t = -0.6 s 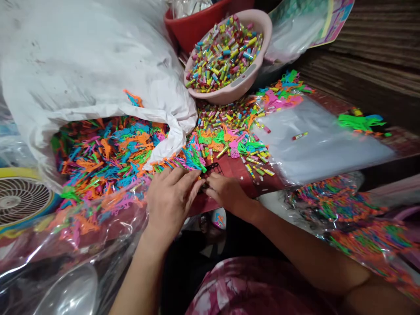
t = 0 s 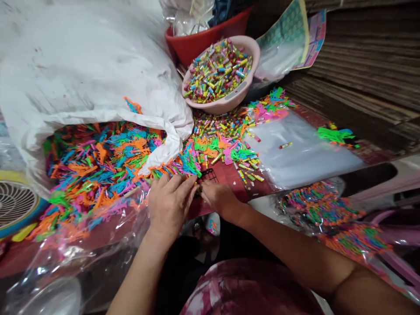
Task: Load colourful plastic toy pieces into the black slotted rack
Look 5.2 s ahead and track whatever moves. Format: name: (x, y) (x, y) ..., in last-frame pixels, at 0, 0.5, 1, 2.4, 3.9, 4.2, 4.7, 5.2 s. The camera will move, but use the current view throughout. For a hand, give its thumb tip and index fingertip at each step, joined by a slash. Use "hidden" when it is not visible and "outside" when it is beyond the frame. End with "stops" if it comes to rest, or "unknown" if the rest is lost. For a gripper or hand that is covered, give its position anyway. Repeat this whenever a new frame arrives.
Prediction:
black slotted rack: (200, 182) (190, 190) (190, 190) (190, 190) (187, 192) (184, 193) (175, 192) (169, 197)
clear plastic bag: (92, 254) (106, 275) (144, 289) outside stops
pink and green toy piece bunch: hidden hidden hidden hidden (226, 161) (218, 169) (218, 181) (198, 191)
left hand: (196, 186)/(197, 176) (171, 201)/(178, 180) (206, 238)/(211, 223) (233, 207)/(232, 210) (205, 205)/(200, 205) (192, 206)/(179, 204) (180, 199)/(166, 200) (156, 209)/(158, 215)
right hand: (202, 192)/(200, 191) (233, 163)/(228, 158) (217, 161)/(215, 164) (241, 205)/(232, 199) (222, 176)/(223, 177) (218, 184)/(220, 188) (217, 196)/(218, 198) (206, 200)/(208, 200)

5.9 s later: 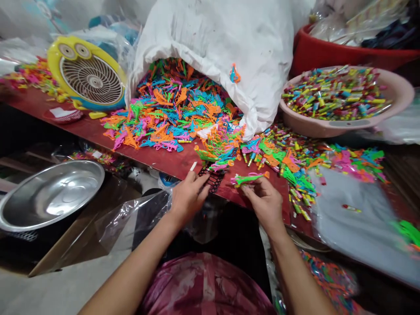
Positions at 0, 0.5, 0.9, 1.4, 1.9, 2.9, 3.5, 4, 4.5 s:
black slotted rack: (214, 169) (212, 165) (212, 165) (210, 164) (211, 162) (213, 154) (209, 165) (208, 164) (214, 165)
pink and green toy piece bunch: (248, 179) (237, 176) (227, 173) (228, 173) (224, 171) (224, 169) (224, 167) (222, 169) (218, 169)
left hand: (208, 186)/(209, 176) (214, 190)/(215, 185) (214, 192)/(214, 186) (214, 192)/(214, 186) (214, 193)/(215, 187) (215, 172)/(215, 164) (201, 174)/(203, 166) (201, 180)/(201, 178) (202, 173)/(196, 177)
right hand: (244, 187)/(244, 183) (229, 181)/(231, 174) (223, 178)/(228, 176) (222, 178)/(226, 176) (220, 178)/(220, 182) (223, 175)/(223, 182) (221, 174)/(222, 178) (220, 175)/(221, 179) (254, 171)/(251, 166)

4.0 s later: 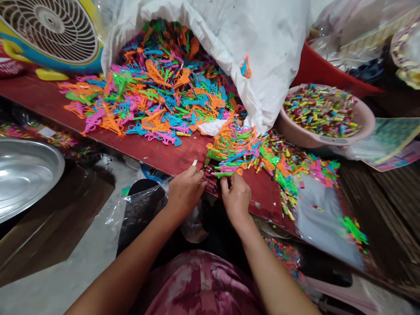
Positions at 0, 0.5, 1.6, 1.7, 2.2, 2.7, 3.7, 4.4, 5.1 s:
black slotted rack: (217, 166) (220, 167) (241, 172) (242, 173) (236, 181) (232, 184) (237, 183) (235, 183) (233, 182)
green and orange toy piece: hidden hidden (300, 197) (300, 196) (307, 215) (278, 193) (275, 192) (270, 188) (271, 187)
left hand: (204, 182)/(203, 179) (205, 174)/(197, 177) unknown
right hand: (225, 177)/(224, 182) (259, 176)/(254, 170) (288, 201)/(285, 201) (287, 203)/(284, 205) (290, 214)/(283, 215) (268, 197)/(266, 210) (263, 197)/(264, 209) (261, 196)/(260, 204) (261, 195)/(266, 208)

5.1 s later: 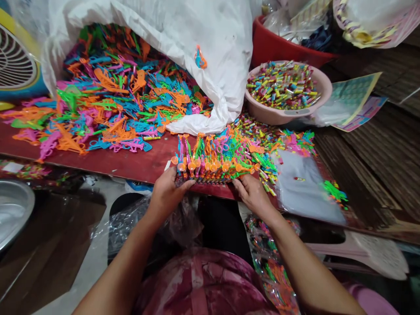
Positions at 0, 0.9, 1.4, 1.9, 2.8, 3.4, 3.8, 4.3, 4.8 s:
black slotted rack: (207, 173) (202, 172) (203, 168) (199, 162) (195, 166) (192, 165) (193, 163) (191, 163) (189, 161)
right hand: (234, 179)/(242, 190) (230, 180)/(229, 182) (240, 184)/(236, 176) (234, 188)/(228, 184) (207, 200)/(200, 198) (238, 148)/(236, 151) (236, 149)/(236, 149) (226, 170)/(225, 169) (236, 160)/(232, 158)

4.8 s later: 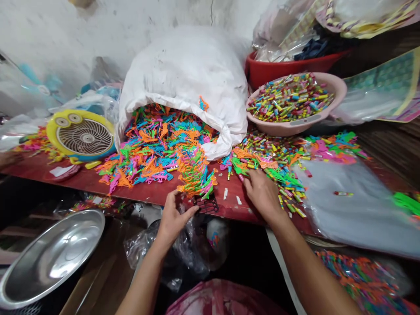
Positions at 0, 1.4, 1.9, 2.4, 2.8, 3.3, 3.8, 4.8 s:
black slotted rack: (199, 186) (208, 176) (207, 174) (206, 172) (205, 172) (204, 179) (198, 183) (202, 186)
clear plastic bag: (164, 249) (177, 210) (174, 209) (168, 209) (173, 216) (162, 234) (161, 267) (161, 267)
left hand: (197, 206)/(185, 194) (202, 171)/(202, 169) (211, 180)/(204, 173) (205, 176)/(203, 175) (203, 176)/(202, 176) (192, 176)/(188, 168) (174, 203)/(171, 199) (191, 206)/(189, 204)
right hand: (243, 180)/(241, 178) (212, 193)/(206, 183) (210, 192)/(203, 188) (211, 192)/(204, 189) (210, 197)/(204, 187) (242, 178)/(242, 175) (240, 181)/(241, 183) (214, 202)/(211, 199)

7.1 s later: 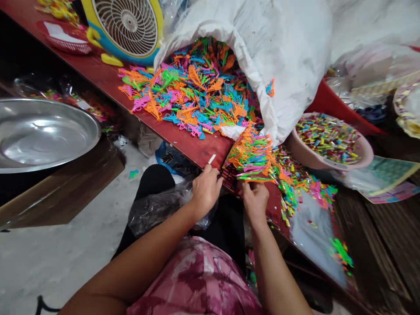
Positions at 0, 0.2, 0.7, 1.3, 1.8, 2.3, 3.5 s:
black slotted rack: (238, 166) (239, 167) (240, 168) (238, 168) (240, 165) (240, 163) (251, 157)
orange and green toy piece: (255, 179) (259, 183) (261, 189) (259, 188) (250, 186) (236, 178) hidden
left hand: (221, 178)/(219, 176) (224, 182)/(221, 180) (224, 182)/(222, 181) (224, 182)/(222, 180) (222, 182)/(220, 176) (222, 181)/(222, 172) (255, 177)/(247, 171)
right hand: (243, 182)/(241, 188) (245, 184)/(246, 196) (246, 186)/(245, 189) (247, 187)/(245, 188) (244, 184)/(240, 183) (243, 180)/(241, 181) (243, 179)/(239, 178)

